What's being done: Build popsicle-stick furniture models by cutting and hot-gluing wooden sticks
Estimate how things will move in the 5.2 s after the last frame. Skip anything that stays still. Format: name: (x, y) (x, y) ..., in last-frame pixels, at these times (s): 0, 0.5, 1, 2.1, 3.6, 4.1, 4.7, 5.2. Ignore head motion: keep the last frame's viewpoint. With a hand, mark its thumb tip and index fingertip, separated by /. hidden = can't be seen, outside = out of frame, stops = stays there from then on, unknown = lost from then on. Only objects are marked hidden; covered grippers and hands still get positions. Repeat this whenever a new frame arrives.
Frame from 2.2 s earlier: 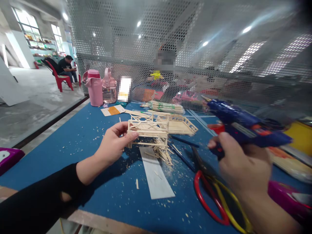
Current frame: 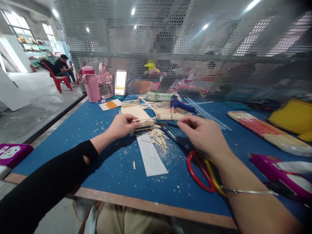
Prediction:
scissors with red and yellow handles: (194, 156) (198, 157) (202, 133) (184, 105) (168, 122) (166, 115) (163, 115) (164, 117)
wooden stick furniture model: (138, 117) (136, 118) (137, 117) (149, 126) (136, 121) (140, 125) stops
left hand: (140, 123)/(139, 123) (137, 122)/(134, 125) (130, 109)/(131, 115) (147, 135)/(144, 119) (140, 120)/(126, 102) (138, 118)/(131, 105) (141, 125)/(134, 106) (141, 124)/(134, 107)
right hand: (179, 122)/(178, 125) (197, 163)/(195, 158) (192, 145)/(198, 133) (170, 118)/(176, 109) (156, 133)/(159, 123) (177, 124)/(166, 109) (175, 121)/(163, 109) (175, 122)/(164, 116)

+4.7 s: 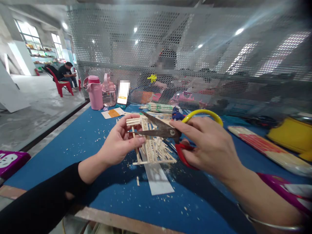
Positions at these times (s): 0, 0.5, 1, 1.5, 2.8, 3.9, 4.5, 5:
scissors with red and yellow handles: (175, 133) (175, 136) (188, 135) (196, 130) (175, 143) (167, 141) stops
wooden stick furniture model: (148, 140) (148, 141) (150, 143) (153, 136) (145, 119) (148, 121) stops
left hand: (148, 139)/(141, 119) (149, 139)/(140, 120) (149, 138)/(139, 122) (142, 129)/(139, 124) (143, 130)/(140, 133) (144, 134)/(142, 145) stops
right hand: (181, 136)/(169, 123) (182, 137)/(170, 130) (173, 143)/(171, 130) (172, 133)/(184, 127) (163, 145)/(169, 136) (172, 145)/(165, 133) (173, 145)/(165, 134) (173, 147)/(163, 135)

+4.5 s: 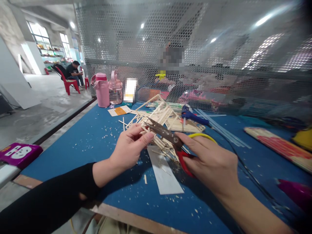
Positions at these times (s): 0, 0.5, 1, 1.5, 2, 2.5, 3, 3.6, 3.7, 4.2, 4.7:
scissors with red and yellow handles: (177, 141) (178, 143) (175, 140) (175, 139) (177, 143) (179, 137) (176, 141) (177, 141) (177, 141) (177, 143) (217, 135)
wooden stick furniture model: (156, 118) (157, 119) (155, 119) (159, 122) (161, 123) (160, 121) (159, 122) (159, 122) (159, 123) (158, 123) (159, 120)
left hand: (155, 132)/(153, 142) (156, 133)/(153, 144) (158, 131)/(154, 134) (165, 140)/(162, 137) (168, 143)/(162, 147) (166, 140)/(161, 140) (168, 144)/(165, 138) (170, 144)/(166, 141) (170, 145)/(167, 143) (166, 144)/(162, 151) (154, 139)/(157, 134)
right hand: (184, 145)/(175, 133) (183, 146)/(173, 134) (180, 144)/(174, 133) (176, 142)/(173, 130) (181, 145)/(173, 135) (180, 143)/(173, 127) (178, 144)/(173, 132) (177, 144)/(172, 130) (177, 145)/(171, 130) (180, 146)/(170, 134) (186, 136)/(200, 126)

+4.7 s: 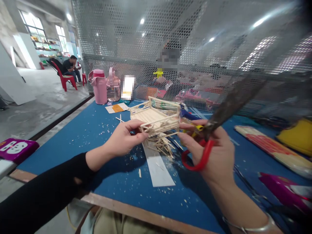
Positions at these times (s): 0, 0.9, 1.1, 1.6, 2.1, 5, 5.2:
scissors with red and yellow handles: (207, 131) (188, 132) (186, 134) (193, 131) (192, 132) hidden (225, 132)
wooden stick furniture model: (155, 117) (155, 132) (154, 132) (159, 127) (159, 125) (163, 128) (167, 128)
left hand: (149, 135)/(153, 131) (150, 128)/(149, 128) (147, 124)/(147, 133) (142, 121)/(137, 117) (143, 130)/(154, 136) (126, 108)/(134, 116) (120, 105)/(126, 109)
right hand: (180, 132)/(192, 123) (166, 139)/(174, 129) (165, 140)/(173, 130) (171, 134)/(180, 126) (171, 135)/(181, 125) unknown

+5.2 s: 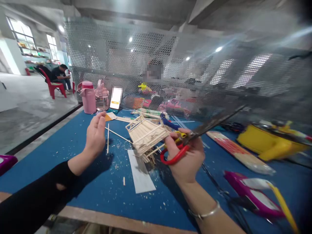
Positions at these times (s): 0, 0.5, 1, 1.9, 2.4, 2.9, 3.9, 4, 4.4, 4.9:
scissors with red and yellow handles: (188, 138) (174, 142) (176, 136) (163, 146) (163, 144) (168, 141) (175, 138) (176, 137) (172, 137) (180, 136)
wooden stick furniture model: (147, 135) (141, 138) (143, 136) (136, 140) (136, 139) (140, 135) (141, 141) (142, 140) (140, 140) (136, 148)
left hand: (105, 115)/(112, 119) (141, 142)/(140, 146) (141, 141)/(141, 132) (129, 131)/(130, 135) (128, 132)/(131, 136) (131, 133)/(135, 134) (133, 148)/(135, 125) (133, 147)/(135, 126) (136, 146)/(135, 129) (130, 146)/(132, 139)
right hand: (166, 135)/(177, 131) (156, 139)/(164, 133) (160, 133)/(169, 129) (145, 147)/(152, 142) (146, 146)/(153, 140) (152, 141)/(158, 135) (155, 140)/(163, 134) (156, 138)/(164, 133) (152, 141)/(161, 134) (162, 139)/(167, 133)

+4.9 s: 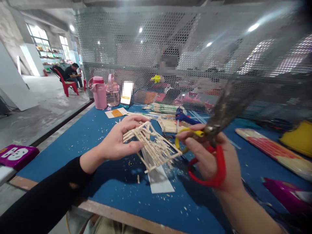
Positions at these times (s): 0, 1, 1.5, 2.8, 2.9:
scissors with red and yellow handles: (210, 134) (190, 135) (187, 138) (201, 125) (203, 118)
wooden stick furniture model: (152, 146) (152, 138) (152, 138) (150, 140) (153, 139)
left hand: (145, 143)/(148, 136) (157, 143)/(144, 143) (156, 143)/(143, 145) (131, 117)/(141, 118) (131, 117)/(141, 123)
right hand: (184, 137)/(190, 129) (188, 141)/(182, 126) (191, 142)/(180, 128) (185, 136)/(182, 123) (184, 128)/(183, 117)

